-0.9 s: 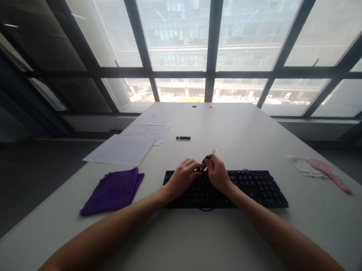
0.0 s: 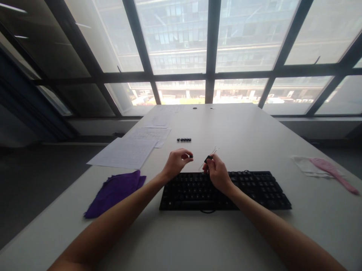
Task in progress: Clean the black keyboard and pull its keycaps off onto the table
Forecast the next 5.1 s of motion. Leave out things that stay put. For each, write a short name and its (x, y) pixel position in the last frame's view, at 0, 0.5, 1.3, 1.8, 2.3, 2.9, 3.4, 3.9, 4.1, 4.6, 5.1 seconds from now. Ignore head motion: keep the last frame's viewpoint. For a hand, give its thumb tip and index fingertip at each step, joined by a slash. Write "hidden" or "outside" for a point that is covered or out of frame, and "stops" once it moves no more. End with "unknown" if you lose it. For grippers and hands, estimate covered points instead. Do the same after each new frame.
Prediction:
wire keycap puller with black handle: (208, 159) (208, 158) (208, 158) (208, 159) (211, 156) (206, 161) (203, 167) (207, 165) (209, 164) (211, 161) (212, 159)
black keycap: (191, 157) (194, 143) (193, 139) stops
left hand: (193, 160)/(193, 157) (194, 145)/(195, 144) (193, 140)/(194, 139) (193, 140)/(194, 137) (194, 140)/(195, 135) (200, 168)/(204, 171) (201, 176)/(204, 176) (204, 175)/(206, 174) (205, 173)/(207, 172) (203, 172)/(206, 164) (202, 171)/(209, 167)
right hand: (207, 159)/(206, 162) (207, 159)/(206, 163) (206, 160)/(206, 164) (206, 160)/(205, 163) (210, 157)/(209, 161) (205, 163)/(204, 167) (204, 169)/(204, 174) (207, 164)/(208, 171) (209, 163)/(209, 169) (210, 162)/(208, 166) (211, 159)/(210, 164)

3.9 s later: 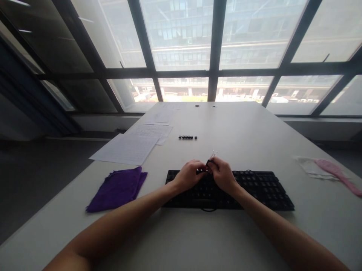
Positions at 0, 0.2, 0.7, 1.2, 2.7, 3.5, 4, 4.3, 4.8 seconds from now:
wire keycap puller with black handle: (209, 163) (211, 162) (213, 159) stops
black keycap: hidden (204, 170) (205, 167) (208, 168) (200, 137) stops
left hand: (206, 173)/(207, 173) (207, 172)/(209, 170) (204, 170)/(208, 162) (203, 169)/(211, 165) (199, 139)/(200, 138) (181, 133)/(181, 128) (181, 139)/(181, 130) stops
right hand: (209, 163)/(210, 169) (211, 161)/(211, 167) (212, 160)/(209, 164) stops

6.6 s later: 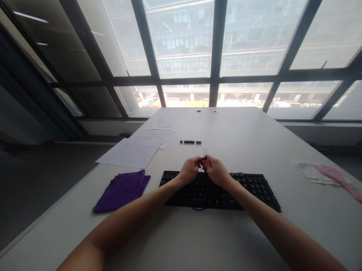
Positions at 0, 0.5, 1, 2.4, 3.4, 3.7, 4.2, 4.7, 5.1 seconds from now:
wire keycap puller with black handle: (204, 159) (207, 167) (213, 160) stops
black keycap: hidden hidden (204, 167) (205, 148) (203, 141) stops
left hand: (197, 165)/(203, 166) (203, 174)/(206, 173) (206, 174)/(209, 168) (205, 149)/(206, 147) (202, 142)/(203, 141) (201, 142)/(201, 139) (196, 142)/(197, 139) (199, 143)/(199, 138) (203, 143)/(203, 136)
right hand: (203, 161)/(203, 166) (206, 167)/(203, 171) (211, 160)/(209, 164) (215, 156)/(214, 161) stops

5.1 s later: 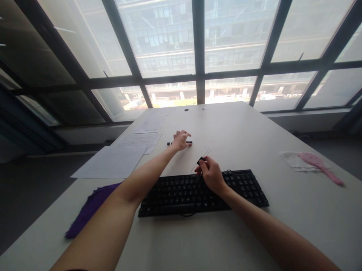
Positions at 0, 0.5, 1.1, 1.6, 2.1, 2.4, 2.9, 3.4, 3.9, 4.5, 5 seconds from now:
black keycap: hidden hidden hidden hidden (193, 172) (194, 172) (194, 173) (192, 153) (194, 143) stops
left hand: (191, 144)/(191, 137) (192, 142)/(191, 135) (189, 170)/(195, 170) (196, 179)/(198, 177) (196, 175)/(198, 168) (194, 174)/(199, 169) (194, 175)/(201, 170) (194, 156)/(195, 151) (194, 144)/(195, 143) (194, 143)/(195, 139) (196, 163)/(202, 160)
right hand: (199, 160)/(199, 164) (202, 158)/(201, 163) (197, 166)/(196, 171) (198, 169)/(197, 175) (201, 163)/(200, 166) (201, 161)/(201, 166) (200, 162)/(200, 166) (202, 161)/(201, 164) (201, 162)/(201, 165) (203, 160)/(202, 164) (206, 163)/(203, 166)

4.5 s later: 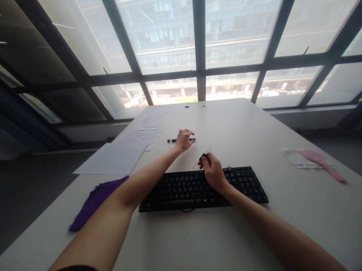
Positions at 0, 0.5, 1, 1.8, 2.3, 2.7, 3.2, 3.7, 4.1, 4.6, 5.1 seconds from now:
wire keycap puller with black handle: (204, 157) (204, 159) (201, 166) (207, 159) (208, 156) (210, 155) (209, 156) (209, 156) (211, 155) (203, 165) (211, 162)
black keycap: hidden hidden hidden (200, 169) (200, 169) (199, 153) (201, 142) stops
left hand: (194, 141)/(195, 136) (196, 160)/(202, 158) (199, 174)/(202, 173) (203, 171)/(206, 167) (201, 170)/(207, 167) (201, 155)/(201, 153) (202, 142)/(202, 141) (200, 139)/(200, 137) (199, 154)/(203, 152) (200, 171)/(205, 172) (207, 174)/(209, 171)
right hand: (203, 157)/(202, 161) (206, 160)/(203, 163) (203, 167)/(202, 172) (207, 159)/(207, 165) (208, 157)/(207, 161) (209, 156)/(208, 159) (209, 157)/(208, 160) (209, 156)/(207, 160) (211, 156)/(209, 159) (205, 165)/(205, 170) (210, 162)/(210, 167)

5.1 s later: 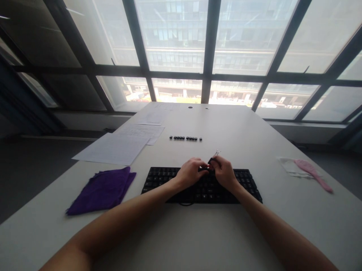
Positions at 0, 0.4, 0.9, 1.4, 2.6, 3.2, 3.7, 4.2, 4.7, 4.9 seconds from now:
wire keycap puller with black handle: (212, 160) (216, 156) (218, 155) (216, 155) (216, 155) (215, 157) (216, 159) (220, 157) stops
black keycap: (206, 168) (207, 165) (203, 157) (205, 144) (205, 139) stops
left hand: (207, 172)/(209, 169) (208, 168)/(210, 163) (204, 159)/(205, 156) (207, 145)/(207, 144) (204, 140)/(205, 137) (206, 164)/(210, 166) (212, 171)/(214, 169) (211, 168)/(213, 162) (213, 170)/(216, 166) (213, 167)/(215, 165)
right hand: (212, 161)/(211, 165) (215, 157)/(213, 161) (217, 155)/(215, 158) (216, 156)/(214, 159) (216, 155)/(214, 159) (216, 158)/(214, 162) (216, 161)/(214, 166) (219, 157)/(217, 161) stops

